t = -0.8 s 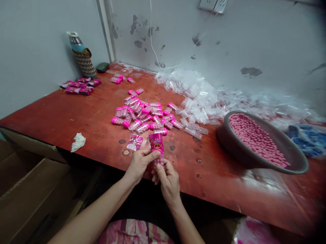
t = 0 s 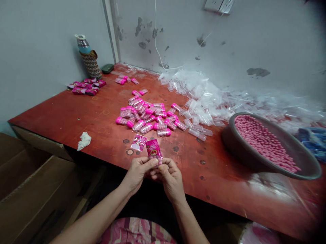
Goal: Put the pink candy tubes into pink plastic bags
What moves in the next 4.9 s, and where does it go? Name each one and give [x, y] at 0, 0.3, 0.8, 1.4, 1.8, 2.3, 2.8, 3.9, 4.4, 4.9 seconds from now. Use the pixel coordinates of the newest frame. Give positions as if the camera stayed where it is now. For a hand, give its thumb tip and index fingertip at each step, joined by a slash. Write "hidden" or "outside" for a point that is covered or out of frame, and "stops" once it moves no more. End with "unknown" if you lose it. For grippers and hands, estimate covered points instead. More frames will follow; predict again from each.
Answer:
pink printed plastic bag: [154, 149] [133, 152] hidden hidden hidden hidden hidden hidden hidden hidden
pink-capped candy tube: [155, 155] [135, 155] hidden hidden hidden hidden hidden hidden hidden hidden
pink printed plastic bag: [139, 142] [139, 142] [139, 142] [144, 143] [140, 148] [136, 147] [139, 143] [150, 138] [154, 138] [159, 146]
pink-capped candy tube: [164, 133] [164, 133] [164, 133] [164, 133] [164, 133] [165, 131] [166, 140] [156, 155] [157, 156] [160, 152]
left hand: [157, 159]/[158, 164] [135, 162]/[137, 165] [137, 147]/[138, 139] [143, 150]/[143, 139] [136, 150]/[139, 151] [135, 147]/[135, 149] [138, 143]/[138, 143] [155, 145]/[153, 143] [158, 149]/[158, 154] [162, 153]/[162, 160]
right hand: [161, 165]/[160, 163] [146, 163]/[149, 161] [153, 158]/[152, 163] [151, 144]/[155, 137] [143, 147]/[149, 140] [160, 141]/[160, 135] [165, 140]/[171, 143] [156, 160]/[157, 159] [158, 159]/[159, 160] [161, 159]/[162, 160]

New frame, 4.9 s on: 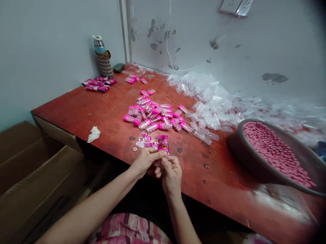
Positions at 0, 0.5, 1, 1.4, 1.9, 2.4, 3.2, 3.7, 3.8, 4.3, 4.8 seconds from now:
pink printed plastic bag: [163, 144] [158, 147] outside hidden hidden hidden hidden hidden hidden hidden hidden
pink-capped candy tube: [164, 150] [159, 151] outside hidden hidden hidden hidden hidden hidden hidden hidden
pink printed plastic bag: [151, 145] [151, 145] [151, 145] [151, 145] [151, 145] [153, 147] [144, 139] [154, 142] [155, 141] [158, 137] [162, 139]
pink-capped candy tube: [166, 126] [166, 126] [166, 126] [166, 126] [166, 126] [166, 126] [165, 144] [161, 156] [160, 156] [163, 155] [163, 154]
left hand: [166, 152]/[165, 158] [162, 155]/[162, 162] [43, 137]/[58, 129] [101, 136]/[99, 133] [151, 151]/[154, 144] [156, 150]/[157, 155] [144, 137]/[145, 138] [153, 140]/[153, 143] [154, 140]/[155, 144] [162, 144]/[162, 149] [164, 147]/[164, 152]
right hand: [164, 158]/[165, 159] [161, 158]/[164, 158] [159, 153]/[158, 157] [164, 154]/[163, 158] [165, 149]/[165, 150] [158, 146]/[160, 141] [168, 146]/[164, 145] [164, 158]/[161, 157] [163, 159]/[161, 157] [166, 158]/[164, 155] [166, 157]/[165, 154]

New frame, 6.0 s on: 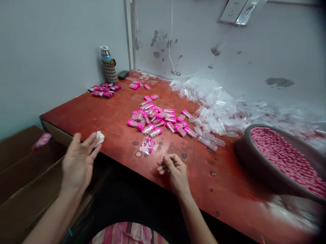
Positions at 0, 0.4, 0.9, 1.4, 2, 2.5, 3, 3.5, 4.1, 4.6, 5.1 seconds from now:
pink printed plastic bag: [147, 146] [147, 146] [157, 146] [156, 151] [160, 148] [159, 148] [160, 147] [166, 144] [172, 146] [167, 146] [170, 155]
pink-capped candy tube: [190, 132] [190, 132] [190, 132] [190, 131] [195, 146] [182, 160] [170, 165] [171, 161] [173, 162] [170, 163] [170, 161]
left hand: [90, 144]/[92, 133] [148, 149]/[149, 142] [154, 153]/[151, 138] [158, 155]/[157, 157] [158, 149]/[159, 148] [156, 148]/[157, 148] [159, 149]/[159, 150] [167, 150]/[165, 153] [176, 159]/[173, 165] [172, 157]/[170, 161] [174, 161]/[173, 169]
right hand: [166, 157]/[165, 161] [165, 157]/[163, 162] [163, 146]/[167, 139] [188, 134]/[187, 131] [196, 145]/[190, 149] [184, 165]/[187, 159] [168, 168]/[166, 169] [168, 165]/[167, 167] [172, 165]/[169, 170] [173, 169]/[172, 166] [173, 171]/[174, 171]

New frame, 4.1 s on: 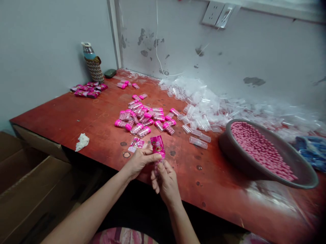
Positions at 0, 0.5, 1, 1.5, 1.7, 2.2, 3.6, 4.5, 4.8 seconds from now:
pink printed plastic bag: [157, 145] [154, 145] [156, 154] [34, 138] outside hidden hidden hidden hidden
pink-capped candy tube: [160, 160] [157, 161] [156, 160] [31, 138] outside hidden hidden hidden hidden
pink printed plastic bag: [137, 144] [137, 144] [137, 144] [137, 144] [137, 144] [139, 144] [149, 148] [158, 142] [160, 145]
pink-capped candy tube: [169, 129] [169, 129] [169, 129] [169, 129] [169, 129] [169, 129] [156, 159] [161, 156] [162, 159]
left hand: [162, 157]/[159, 164] [158, 155]/[157, 160] [160, 160]/[159, 168] [15, 155]/[64, 137] [115, 147]/[115, 137] [136, 151]/[140, 144] [146, 144]/[146, 145] [161, 151]/[158, 157] [162, 157]/[161, 162]
right hand: [159, 164]/[156, 169] [160, 167]/[159, 164] [159, 169]/[161, 169] [156, 160]/[158, 159] [158, 156]/[157, 160] [146, 150]/[147, 147] [155, 162]/[154, 166] [159, 161]/[157, 164] [159, 163]/[158, 165]

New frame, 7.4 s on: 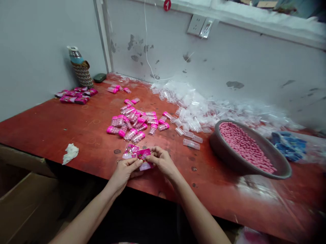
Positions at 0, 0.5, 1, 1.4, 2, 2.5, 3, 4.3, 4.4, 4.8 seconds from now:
pink printed plastic bag: [144, 157] [135, 156] [133, 155] [134, 155] [136, 154] [135, 153] [137, 153] [149, 158] [146, 156] [135, 160]
pink-capped candy tube: [164, 127] [163, 126] [164, 132] [165, 138] [166, 148] [157, 157] [145, 169] [151, 171] [147, 170] [136, 165]
left hand: [142, 161]/[145, 161] [138, 156]/[137, 159] [134, 157]/[133, 158] [134, 157]/[133, 155] [136, 155]/[137, 154] [134, 151]/[136, 151] [137, 153]/[136, 155] [151, 167]/[151, 175] [148, 165]/[148, 173] [139, 171]/[140, 178]
right hand: [146, 157]/[147, 152] [163, 121]/[169, 126] [161, 123]/[166, 122] [160, 125]/[163, 124] [174, 142]/[174, 139] [157, 159]/[156, 163] [143, 174]/[144, 177] [149, 174]/[146, 175] [148, 175]/[145, 173] [140, 172]/[143, 171]

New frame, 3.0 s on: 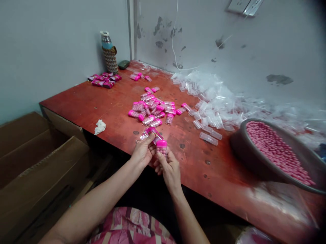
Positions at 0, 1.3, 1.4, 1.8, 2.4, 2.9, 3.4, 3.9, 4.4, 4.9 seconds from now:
pink printed plastic bag: [155, 135] [166, 140] [163, 139] [153, 140] hidden hidden hidden hidden hidden hidden
pink-capped candy tube: [161, 149] [167, 152] [164, 150] [155, 144] hidden hidden hidden hidden hidden hidden
pink printed plastic bag: hidden [148, 135] [148, 135] [148, 135] [148, 135] [154, 134] [152, 138] [148, 134] [160, 134] [167, 131]
pink-capped candy tube: [170, 118] [170, 118] [170, 118] [170, 118] [170, 118] [170, 118] [170, 118] [170, 127] [164, 147] [167, 146]
left hand: [155, 135]/[154, 136] [168, 148]/[167, 155] [165, 146]/[164, 153] [157, 149]/[157, 155] [147, 139]/[147, 131] [152, 141]/[155, 135] [153, 140]/[153, 143] [145, 130]/[146, 132] [161, 134]/[160, 137] [169, 140]/[167, 146]
right hand: [160, 153]/[159, 156] [165, 154]/[162, 155] [164, 155]/[161, 153] [157, 150]/[159, 151] [158, 146]/[158, 150] [158, 137]/[162, 133] [165, 125]/[165, 127] [167, 126]/[167, 130] [164, 149]/[164, 151] [166, 150]/[167, 151]

